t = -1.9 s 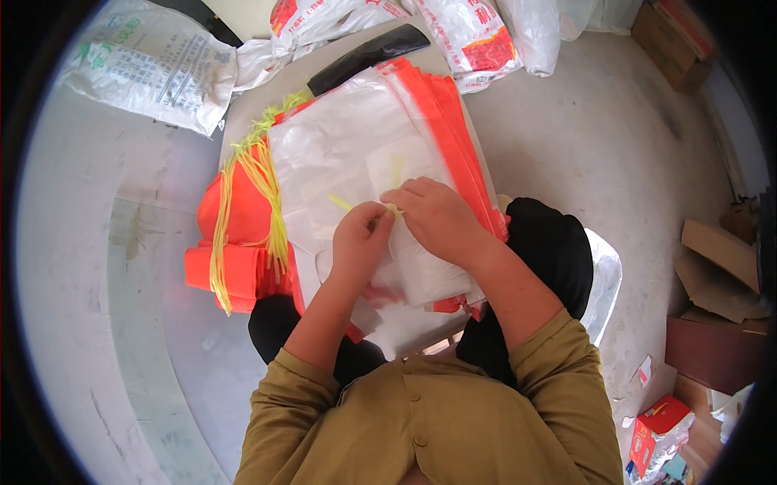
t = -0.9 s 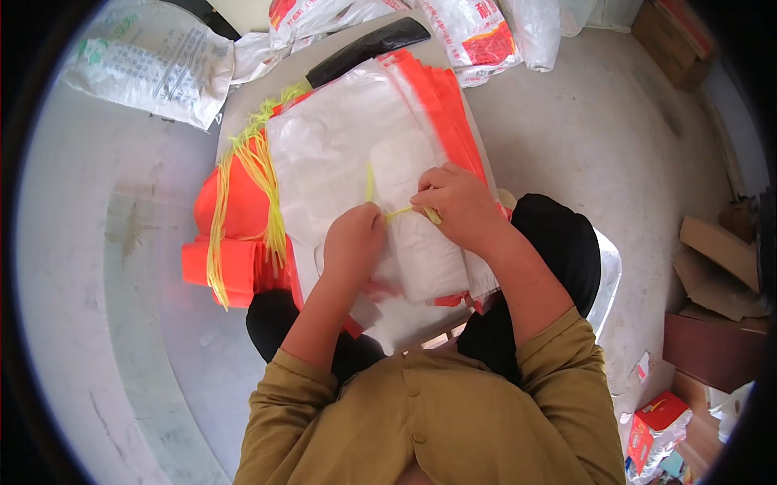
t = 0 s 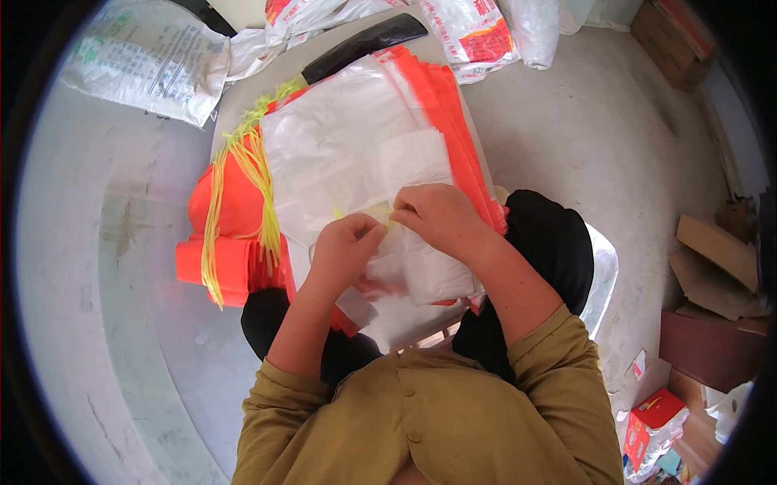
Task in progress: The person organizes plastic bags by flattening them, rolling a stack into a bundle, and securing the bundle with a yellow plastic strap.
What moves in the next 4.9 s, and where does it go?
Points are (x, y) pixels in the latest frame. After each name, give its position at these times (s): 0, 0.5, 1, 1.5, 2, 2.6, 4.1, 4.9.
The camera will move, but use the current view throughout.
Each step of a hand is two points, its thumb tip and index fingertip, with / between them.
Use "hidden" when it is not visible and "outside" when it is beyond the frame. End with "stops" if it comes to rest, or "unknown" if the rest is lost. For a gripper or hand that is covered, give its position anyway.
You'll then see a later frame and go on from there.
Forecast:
rolled bundle of white plastic bags: (422, 230) (422, 229) (424, 230) (422, 230) (421, 231) (422, 217) (393, 257) (602, 243)
yellow plastic strap: (385, 216) (394, 214) (401, 210) (396, 212) (398, 208) (409, 213) (379, 248) (608, 232)
left hand: (378, 232)/(379, 236) (367, 202)/(376, 185) (393, 210)/(394, 212) (390, 223)/(387, 220) (389, 214)/(390, 214) (369, 216)/(361, 195) (367, 259)/(387, 248) (399, 299)/(414, 299)
right hand: (397, 212)/(405, 213) (398, 210)/(408, 214) (406, 213)/(402, 205) (406, 211)/(395, 205) (409, 213)/(401, 195) (447, 197)/(455, 176) (425, 278)/(408, 231) (614, 285)/(619, 249)

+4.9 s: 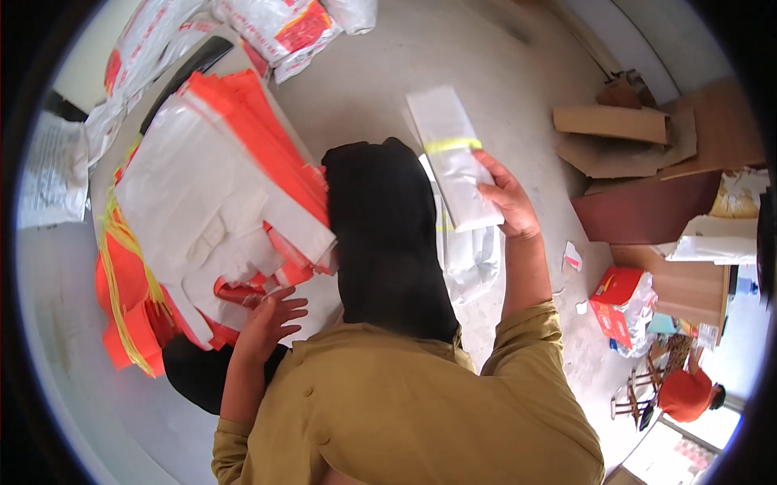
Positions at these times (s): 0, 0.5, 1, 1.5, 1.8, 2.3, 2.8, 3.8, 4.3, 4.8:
rolled bundle of white plastic bags: (455, 158) (442, 230) (453, 232) (455, 235) (455, 231) hidden hidden hidden hidden hidden
yellow plastic strap: (453, 144) (440, 226) (452, 228) (455, 235) (455, 233) hidden hidden hidden hidden hidden
thin stack of white plastic bags: (198, 200) (198, 200) (198, 200) (198, 200) (198, 200) (198, 200) (198, 200) (205, 207) (202, 204) (211, 218)
left hand: (272, 294)/(294, 290) (292, 298)/(299, 296) (296, 306)/(299, 302) (295, 306)/(299, 304) (304, 310)/(308, 308) (277, 319)/(282, 303) (178, 262)/(163, 244) (208, 259)/(198, 247) (180, 268)/(170, 258) (185, 287)/(170, 274)
right hand: (477, 189)/(470, 154) (457, 245)/(457, 226) (463, 252)/(461, 239) (452, 257)/(450, 248) (438, 258)/(437, 252) (460, 167)/(456, 163) (273, 191)/(263, 186) (224, 216)/(213, 214) (253, 161)/(224, 157) (248, 143)/(235, 141)

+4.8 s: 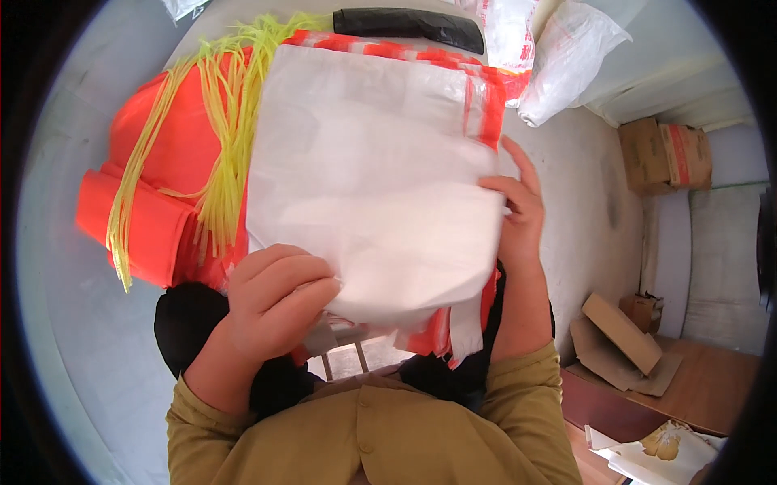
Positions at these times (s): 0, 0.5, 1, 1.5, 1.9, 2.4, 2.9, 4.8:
thin stack of white plastic bags: (376, 218) (514, 274) (403, 261) (412, 243) (422, 239) (387, 231) (370, 239) (386, 250)
left hand: (328, 301)/(332, 279) (402, 342)/(418, 330) (370, 351)/(389, 331) (397, 334)/(404, 331) (401, 329)/(408, 347) (384, 293)/(415, 334) (392, 316)/(413, 332) (393, 290)/(416, 311)
right hand: (476, 195)/(476, 184) (620, 246)/(623, 237) (399, 208)/(393, 191) (453, 185)/(459, 155) (465, 196)/(472, 177) (409, 186)/(403, 168) (391, 291)/(375, 259) (449, 296)/(447, 269)

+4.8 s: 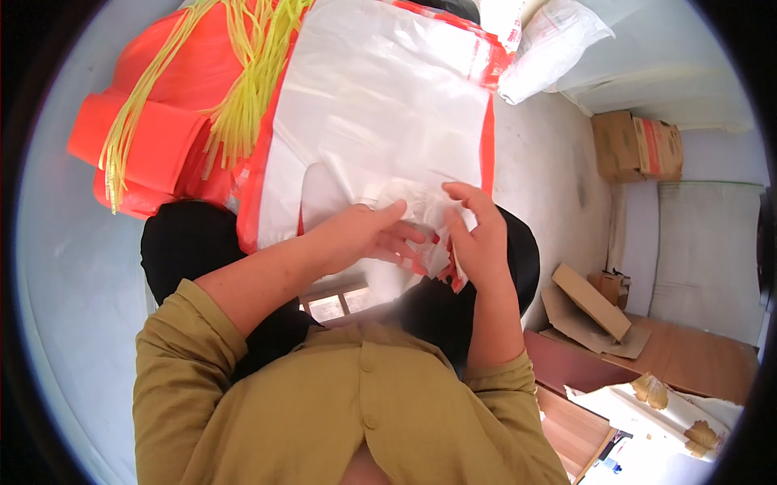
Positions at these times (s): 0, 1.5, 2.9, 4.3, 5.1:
thin stack of white plastic bags: (391, 176) (397, 175) (397, 164) (392, 136) (398, 134)
left hand: (403, 203)/(420, 230) (392, 191)/(414, 222) (398, 207)/(420, 228) (343, 131)/(348, 106) (340, 144)/(369, 114)
right hand: (452, 214)/(451, 189) (451, 250)/(442, 224) (419, 224)/(417, 193) (438, 127)/(431, 115) (459, 169)/(437, 140)

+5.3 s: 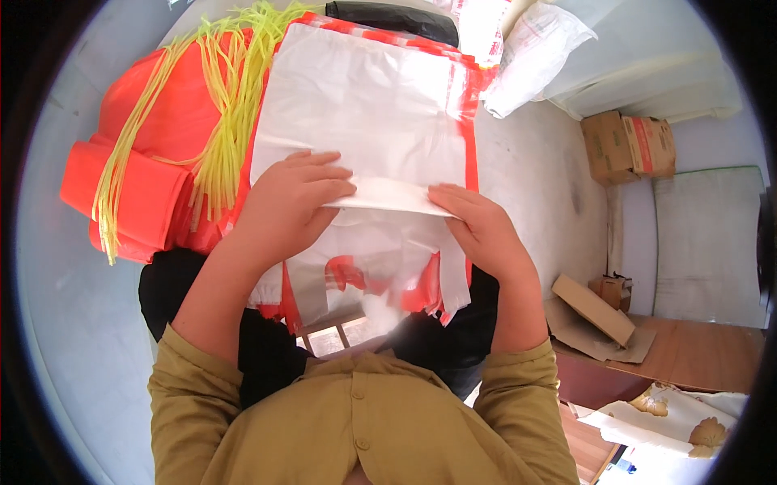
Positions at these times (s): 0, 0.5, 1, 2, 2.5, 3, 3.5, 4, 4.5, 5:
thin stack of white plastic bags: (388, 194) (393, 197) (385, 185) (383, 189) (381, 186) (405, 191) (419, 216) (398, 205) (401, 202) (412, 199)
left hand: (324, 203)/(346, 183) (321, 192)/(326, 184) (313, 176)/(321, 122) (347, 223)/(364, 167) (334, 212)/(358, 165) (333, 215)/(362, 177) (366, 241)/(379, 226) (361, 237)/(377, 221) (384, 257)/(397, 248) (377, 310)/(391, 315)
right hand: (459, 218)/(435, 193) (465, 209)/(458, 197) (460, 187)/(464, 165) (415, 220)/(408, 177) (426, 214)/(410, 180) (466, 195)/(470, 171) (522, 166)/(496, 147) (425, 198)/(427, 163) (420, 203)/(415, 174) (429, 206)/(422, 180)

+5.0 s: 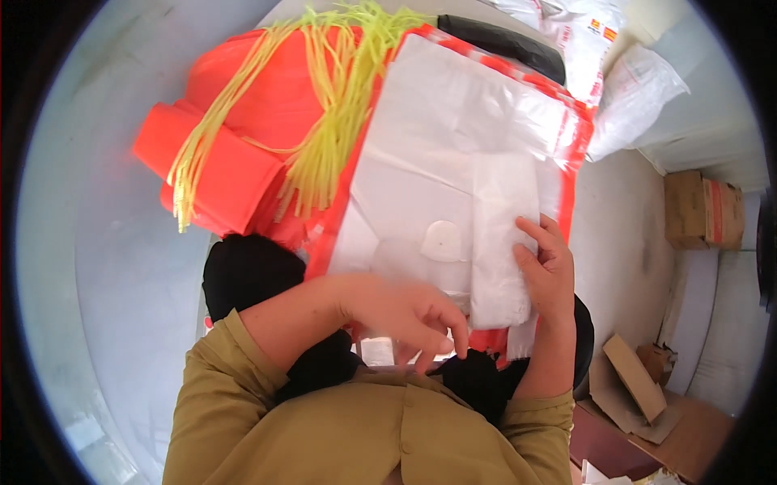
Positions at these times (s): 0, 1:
left hand: (449, 347)/(458, 353) (347, 146)/(334, 135)

